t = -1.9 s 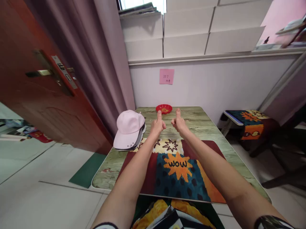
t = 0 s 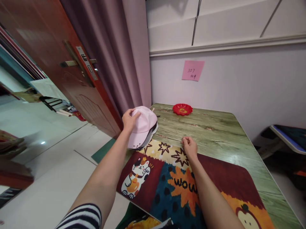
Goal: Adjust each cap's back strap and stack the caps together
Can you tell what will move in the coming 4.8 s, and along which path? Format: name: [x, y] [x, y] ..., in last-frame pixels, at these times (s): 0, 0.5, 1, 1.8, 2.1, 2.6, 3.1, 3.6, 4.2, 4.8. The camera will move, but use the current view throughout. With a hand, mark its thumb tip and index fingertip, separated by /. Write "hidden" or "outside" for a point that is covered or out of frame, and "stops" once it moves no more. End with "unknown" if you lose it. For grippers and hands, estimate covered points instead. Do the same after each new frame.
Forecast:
pink baseball cap: [143, 125] [153, 119] [190, 111] [190, 137] [183, 136] [185, 143] stops
left hand: [140, 113]/[136, 111] [150, 106]/[146, 103] [174, 121]/[175, 119] [187, 132]/[192, 131] [180, 140]/[179, 137] [182, 135]/[180, 132] [186, 135]/[185, 134] [185, 136]/[186, 131] [186, 134]/[183, 128] [189, 137]/[186, 131]
right hand: [184, 137]/[183, 140] [184, 132]/[182, 133] [199, 127]/[199, 122] [191, 150]/[189, 141] [190, 145]/[189, 146] [196, 133]/[193, 135] [187, 135]/[189, 140] [188, 132]/[188, 136] [189, 131]/[189, 139] [188, 136]/[189, 142]

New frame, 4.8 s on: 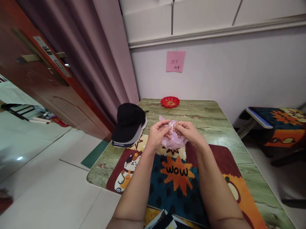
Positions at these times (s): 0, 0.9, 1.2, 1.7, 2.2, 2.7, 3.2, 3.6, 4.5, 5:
left hand: [173, 127]/[171, 122] [172, 129]/[171, 123] [172, 130]/[171, 124] [174, 130]/[172, 125] [172, 130]/[171, 125] [171, 128]/[166, 124] [167, 126]/[165, 128] [163, 127]/[161, 129] [171, 132]/[170, 123] [172, 131]/[171, 125]
right hand: [173, 126]/[175, 132] [172, 126]/[174, 131] [172, 126]/[173, 130] [171, 126]/[173, 129] [171, 126]/[173, 130] [169, 127]/[169, 125] [168, 131]/[166, 127] [170, 133]/[168, 128] [171, 123]/[173, 128] [171, 122]/[173, 126]

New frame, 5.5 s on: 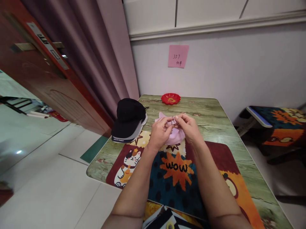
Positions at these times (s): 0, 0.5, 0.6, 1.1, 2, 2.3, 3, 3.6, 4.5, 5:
pink baseball cap: [174, 132] [174, 133] [174, 133] [174, 132] [174, 133] [174, 133] [175, 133] [170, 133] [167, 131] [167, 132]
left hand: [172, 126]/[175, 121] [172, 127]/[175, 123] [173, 127]/[175, 124] [176, 129]/[179, 128] [174, 130]/[177, 127] [175, 130]/[178, 129] [176, 128]/[177, 124] [172, 126]/[168, 121] [162, 125]/[157, 118] [160, 127]/[158, 119]
right hand: [174, 117]/[176, 121] [174, 123]/[176, 125] [174, 124]/[176, 125] [176, 130]/[178, 131] [176, 127]/[176, 128] [177, 130]/[177, 130] [175, 125]/[177, 125] [171, 125]/[172, 126] [170, 127]/[167, 123] [170, 128]/[167, 123]

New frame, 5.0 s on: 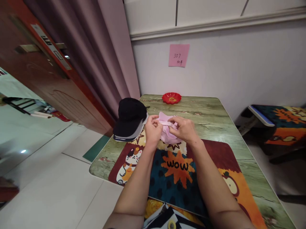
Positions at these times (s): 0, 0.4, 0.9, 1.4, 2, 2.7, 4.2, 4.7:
pink baseball cap: [168, 130] [168, 130] [169, 130] [168, 130] [166, 122] [165, 118] [168, 127] [168, 128]
left hand: [161, 126]/[159, 118] [159, 124]/[160, 118] [166, 122]/[166, 124] [168, 122]/[167, 123] [163, 118]/[165, 119] [159, 116]/[159, 115] [146, 106]/[159, 106] [149, 110]/[160, 108]
right hand: [171, 127]/[168, 122] [171, 126]/[169, 122] [171, 125]/[169, 124] [170, 123]/[172, 127] [171, 119]/[170, 124] [173, 117]/[170, 117] [188, 109]/[185, 107] [189, 112]/[179, 110]

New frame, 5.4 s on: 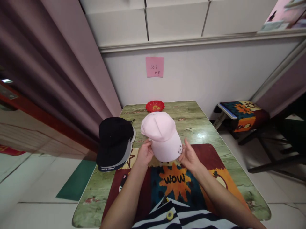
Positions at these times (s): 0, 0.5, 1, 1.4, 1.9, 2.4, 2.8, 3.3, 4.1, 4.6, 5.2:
pink baseball cap: [162, 134] [194, 110] [197, 124] [193, 129] stops
black baseball cap: [115, 141] [115, 141] [115, 141] [115, 141] [115, 141] [116, 140] [116, 136] [155, 131] [162, 149] [154, 148] [156, 148]
left hand: [155, 142]/[152, 139] [160, 144]/[160, 144] [158, 152]/[160, 151] [159, 153]/[161, 152] [128, 134]/[119, 128] [112, 128]/[105, 125] [111, 130]/[101, 122] [151, 141]/[144, 140] [164, 143]/[162, 142] [151, 135]/[151, 134] [151, 135]/[154, 128]
right hand: [181, 138]/[174, 138] [201, 125]/[203, 121] [206, 134]/[210, 134] [206, 135]/[213, 133] [192, 141]/[202, 133] [195, 141]/[203, 133] [170, 138]/[169, 133] [167, 114]/[166, 113] [170, 132]/[170, 131] [151, 135]/[153, 137] [150, 132]/[153, 134]

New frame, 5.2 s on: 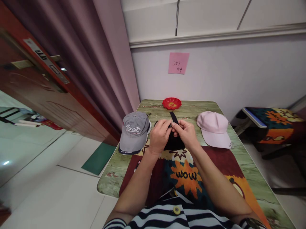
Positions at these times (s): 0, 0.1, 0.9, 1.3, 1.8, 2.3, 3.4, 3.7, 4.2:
left hand: [171, 127]/[174, 121] [170, 127]/[174, 121] [170, 127]/[167, 122] [173, 127]/[170, 122] [173, 130]/[171, 124] [175, 134]/[173, 128] [170, 128]/[170, 121] [165, 124]/[162, 119] [175, 136]/[173, 129]
right hand: [171, 123]/[172, 127] [171, 124]/[173, 127] [179, 124]/[175, 127] [175, 122]/[174, 128] [174, 127]/[174, 134] [174, 127]/[177, 134] [170, 131]/[168, 125] [171, 132]/[171, 128] [174, 129]/[174, 130]

